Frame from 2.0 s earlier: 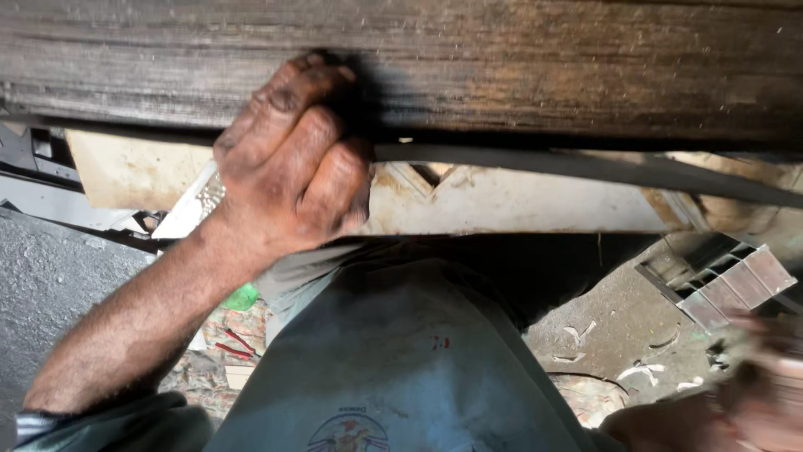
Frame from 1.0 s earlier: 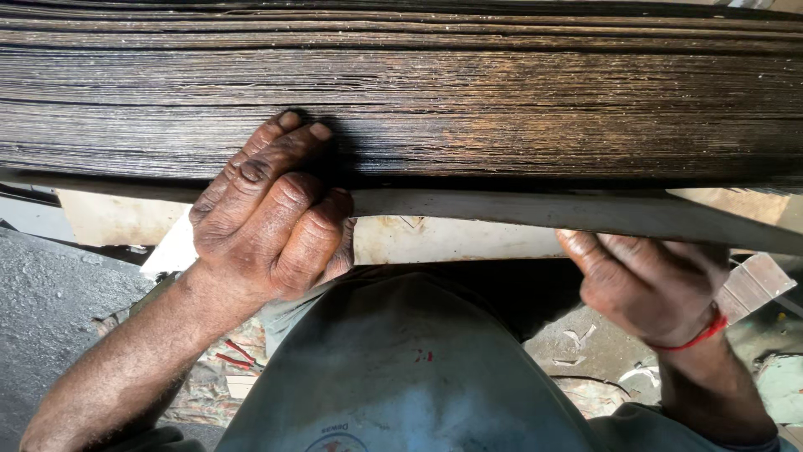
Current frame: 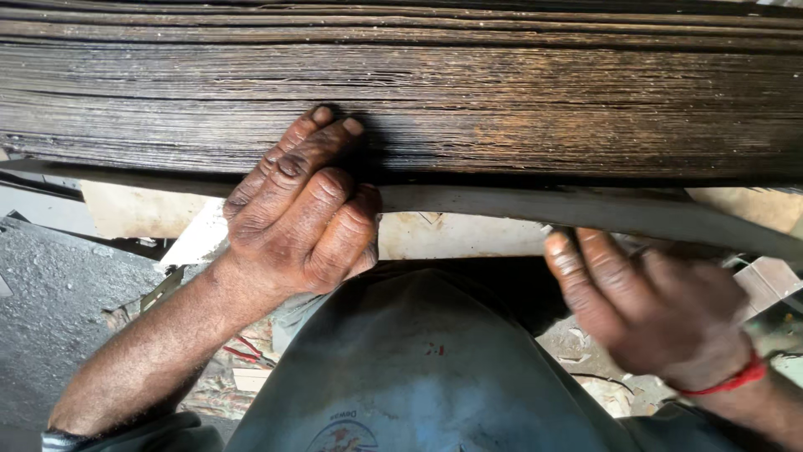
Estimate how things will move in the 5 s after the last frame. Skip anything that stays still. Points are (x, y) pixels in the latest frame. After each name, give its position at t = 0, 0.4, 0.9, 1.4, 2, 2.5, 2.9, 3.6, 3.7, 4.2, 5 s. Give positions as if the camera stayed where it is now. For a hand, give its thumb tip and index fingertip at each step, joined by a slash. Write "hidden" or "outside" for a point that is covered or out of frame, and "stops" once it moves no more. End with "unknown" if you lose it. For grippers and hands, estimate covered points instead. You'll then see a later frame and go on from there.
notched grey steel lamination sheet: (401, 198) (413, 191) (412, 177) (387, 154) (400, 147) (433, 139) (439, 136) hidden hidden hidden hidden
small thin metal blade: (555, 231) (536, 223) hidden hidden hidden (545, 131) (555, 125) hidden hidden hidden hidden
left hand: (357, 185)/(354, 196) (383, 185)/(371, 180) (357, 198)/(361, 184) (290, 154)/(267, 153) (256, 139)/(205, 143) (282, 133)/(251, 135) (282, 137)/(265, 141) (297, 155)/(286, 153) (299, 165)/(283, 156) (296, 182)/(282, 163) unknown
right hand: (571, 262)/(565, 238) (563, 255)/(550, 234) unknown

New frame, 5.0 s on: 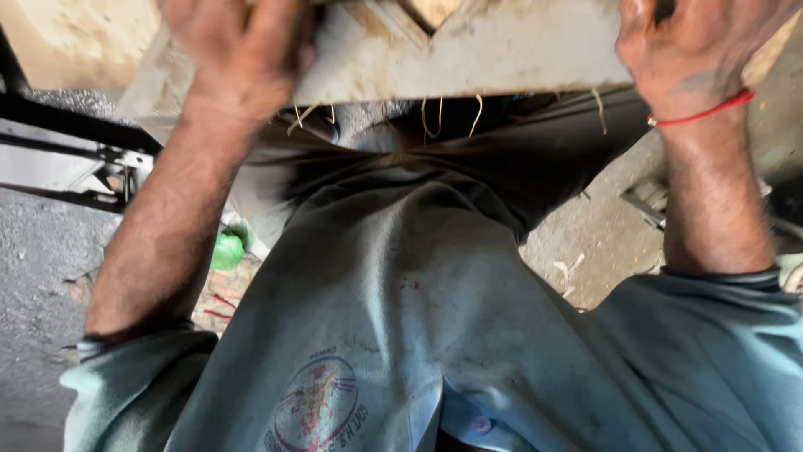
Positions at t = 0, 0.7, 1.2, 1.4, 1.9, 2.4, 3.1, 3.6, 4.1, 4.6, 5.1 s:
notched grey steel lamination sheet: (424, 69) (424, 69) (424, 69) (424, 69) (424, 69) (424, 69) (424, 69) (424, 69) (424, 69) (406, 86) (375, 100)

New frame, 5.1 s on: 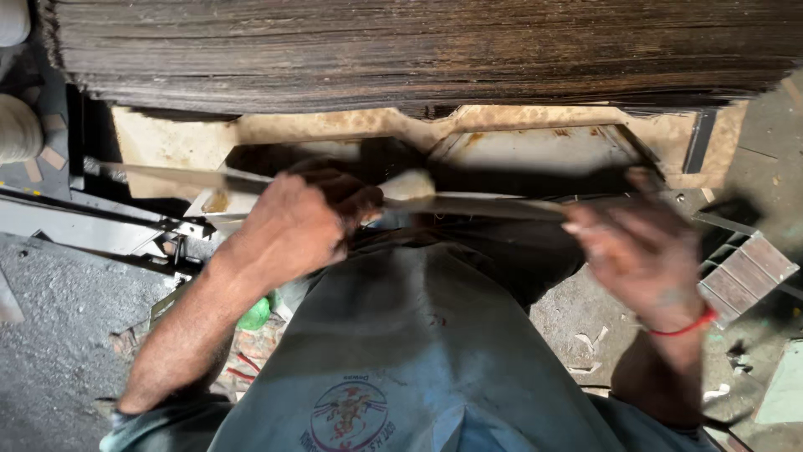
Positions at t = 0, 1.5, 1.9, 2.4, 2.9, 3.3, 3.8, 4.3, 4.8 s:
notched grey steel lamination sheet: (389, 201) (429, 191) (423, 184) (426, 216) (413, 199) (411, 207) (416, 148) (447, 156) (476, 124)
left hand: (357, 229)/(383, 189) (372, 225)/(378, 141) (365, 210)/(367, 131) (372, 226)/(372, 163) (359, 216)/(360, 145) (351, 232)/(354, 154) (476, 176)/(529, 131) (507, 188)/(535, 162) (549, 134)/(586, 108)
right hand: (576, 217)/(569, 198) (701, 216)/(693, 203) (482, 224)/(513, 162) (476, 217)/(455, 176) (453, 212)/(434, 162) (534, 240)/(521, 185) (667, 159)/(714, 147) (676, 124)/(715, 125) (669, 123)/(705, 122)

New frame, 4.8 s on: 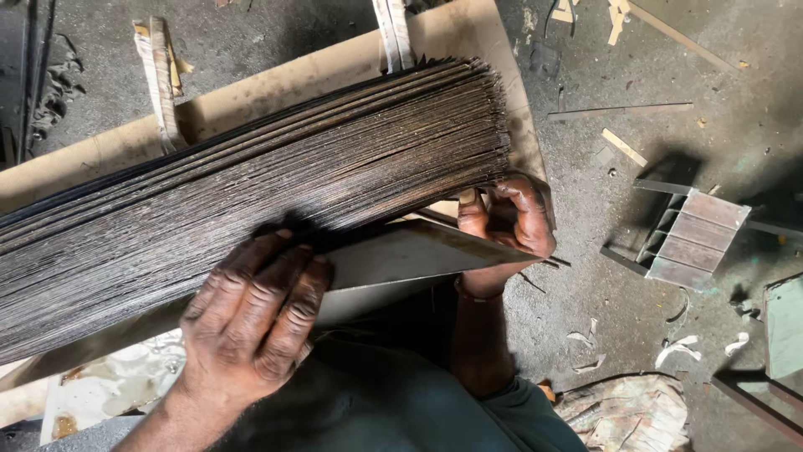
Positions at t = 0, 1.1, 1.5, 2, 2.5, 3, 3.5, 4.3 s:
notched grey steel lamination sheet: (207, 314) (258, 275) (237, 279) (221, 257) (224, 274) (232, 266) (239, 270) (227, 270)
left hand: (308, 278)/(320, 253) (355, 241)/(378, 208) (352, 244)/(362, 201) (176, 317)/(145, 302) (128, 320)/(123, 328) (137, 298)/(135, 305) (139, 295)/(138, 311) (155, 316)/(137, 319)
right hand: (468, 190)/(498, 181) (470, 199)/(500, 180) (532, 212)/(554, 202) (503, 167)/(499, 164) (505, 161)/(503, 171) (511, 173)/(509, 169) (480, 184)/(483, 178) (472, 191)/(486, 187)

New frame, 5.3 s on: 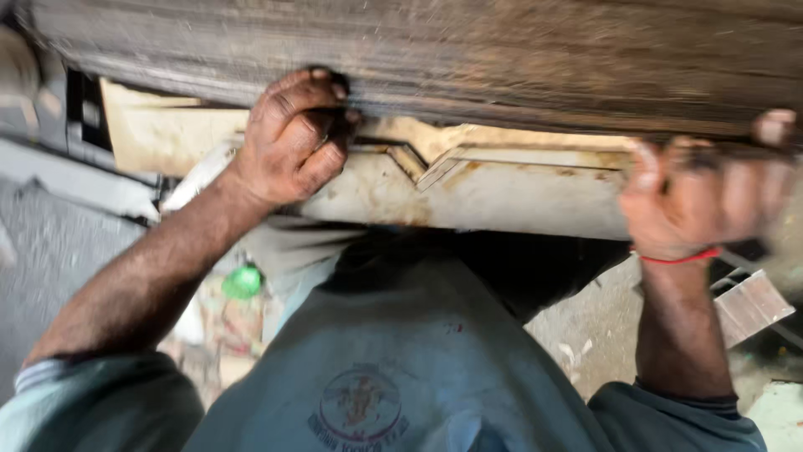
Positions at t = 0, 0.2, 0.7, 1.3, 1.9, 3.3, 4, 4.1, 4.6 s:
notched grey steel lamination sheet: (419, 207) (419, 207) (419, 207) (412, 193) (390, 161) (263, 117) (238, 113) (239, 112) (297, 131)
left hand: (353, 136)/(349, 130) (334, 118)/(312, 80) (307, 116)/(290, 100) (361, 212)/(365, 129) (215, 174)/(206, 163) (183, 116)/(117, 90) (183, 110)/(145, 95) (188, 110)/(151, 98) (205, 100)/(133, 72)
right hand: (654, 144)/(673, 158) (644, 138)/(661, 137) (569, 124)/(616, 159) (454, 219)/(445, 171) (526, 185)/(510, 149) (223, 112)/(223, 91) (180, 107)/(172, 85) (170, 107)/(158, 84) (181, 113)/(140, 79)

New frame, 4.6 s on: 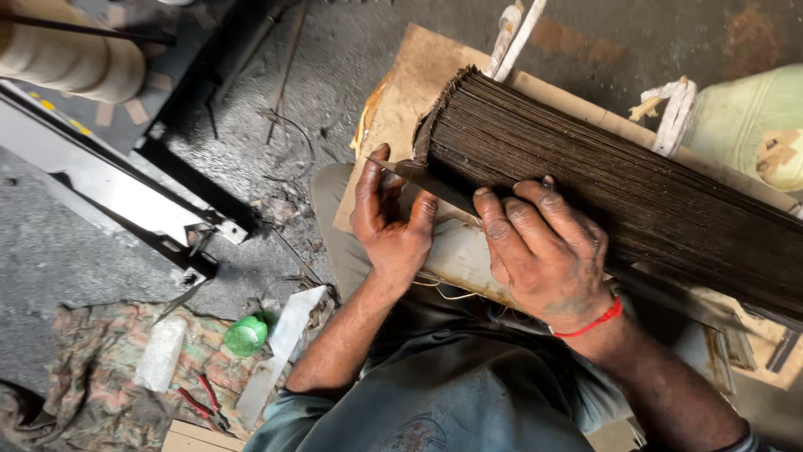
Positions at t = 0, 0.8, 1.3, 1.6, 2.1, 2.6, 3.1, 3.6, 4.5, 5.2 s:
notched grey steel lamination sheet: (583, 257) (590, 243) (577, 243) (583, 244) (575, 239) (593, 258) (580, 247) (669, 272) (589, 281) (646, 274)
small thin metal blade: hidden hidden hidden hidden hidden hidden hidden hidden (690, 348) (669, 321)
left hand: (431, 192)/(381, 155) (436, 186)/(405, 154) (435, 196)/(412, 171) (427, 186)/(390, 150) (378, 148)/(380, 176) (383, 167)/(363, 168) (476, 195)/(447, 165) (612, 272)/(644, 256) (594, 280)/(616, 268) (616, 257)/(623, 261)
right hand: (490, 219)/(483, 190) (497, 203)/(500, 179) (498, 212)/(492, 191) (492, 204)/(488, 175) (656, 281)/(676, 282) (686, 294)/(697, 294) (680, 280)/(689, 278) (759, 340)/outside (687, 343)/(709, 340) (689, 376)/(698, 363)

